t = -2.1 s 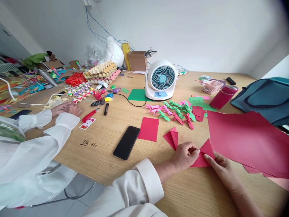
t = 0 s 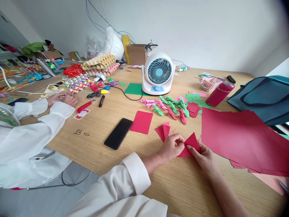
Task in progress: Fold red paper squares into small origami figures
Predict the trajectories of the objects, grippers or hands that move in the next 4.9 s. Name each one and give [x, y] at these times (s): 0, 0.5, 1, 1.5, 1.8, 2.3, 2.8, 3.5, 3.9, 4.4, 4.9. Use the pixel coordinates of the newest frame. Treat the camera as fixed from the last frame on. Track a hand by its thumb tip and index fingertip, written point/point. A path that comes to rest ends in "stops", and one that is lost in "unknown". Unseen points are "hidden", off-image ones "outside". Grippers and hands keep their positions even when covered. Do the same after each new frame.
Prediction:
left hand: [182, 145]/[184, 144] [183, 144]/[185, 144] [183, 142]/[184, 143] [183, 142]/[183, 142] [184, 143]/[183, 144] [187, 143]/[184, 143] [190, 143]/[186, 142] stops
right hand: [188, 146]/[187, 144] [188, 145]/[188, 143] [190, 144]/[189, 142] [189, 145]/[190, 142] [190, 145]/[190, 144] [192, 145]/[193, 145] [195, 145]/[194, 145] [195, 147]/[190, 148] [194, 146]/[189, 148] [195, 147]/[189, 148] [195, 147]/[189, 143]

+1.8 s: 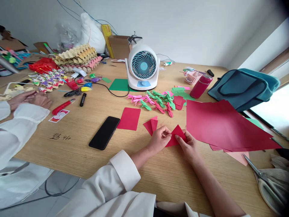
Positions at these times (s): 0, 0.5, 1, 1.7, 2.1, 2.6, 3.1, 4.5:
left hand: [171, 135]/[170, 136] [173, 135]/[170, 135] [176, 134]/[172, 134] [175, 133]/[171, 135] [177, 134]/[172, 134] [176, 134]/[172, 133] [176, 133]/[171, 133] [177, 136]/[173, 138]

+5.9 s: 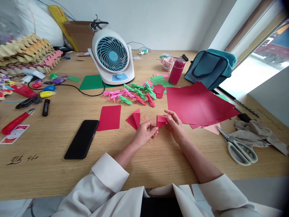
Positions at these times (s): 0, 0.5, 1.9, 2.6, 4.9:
folded red paper triangle: [161, 121] [164, 126] [165, 129] [165, 130] [153, 115]
left hand: [160, 128]/[156, 129] [160, 132]/[157, 133] [163, 134]/[158, 135] [163, 136]/[158, 136] [156, 123]/[150, 124]
right hand: [167, 117]/[165, 112] [167, 122]/[166, 121] [165, 122]/[162, 124] [164, 124]/[162, 124] unknown

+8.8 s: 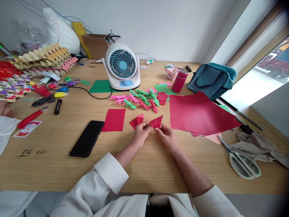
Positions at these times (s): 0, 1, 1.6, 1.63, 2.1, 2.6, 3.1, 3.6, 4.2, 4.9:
left hand: [155, 125]/[153, 127] [154, 124]/[153, 124] [154, 123]/[150, 125] [154, 123]/[150, 125] [158, 127]/[154, 129] stops

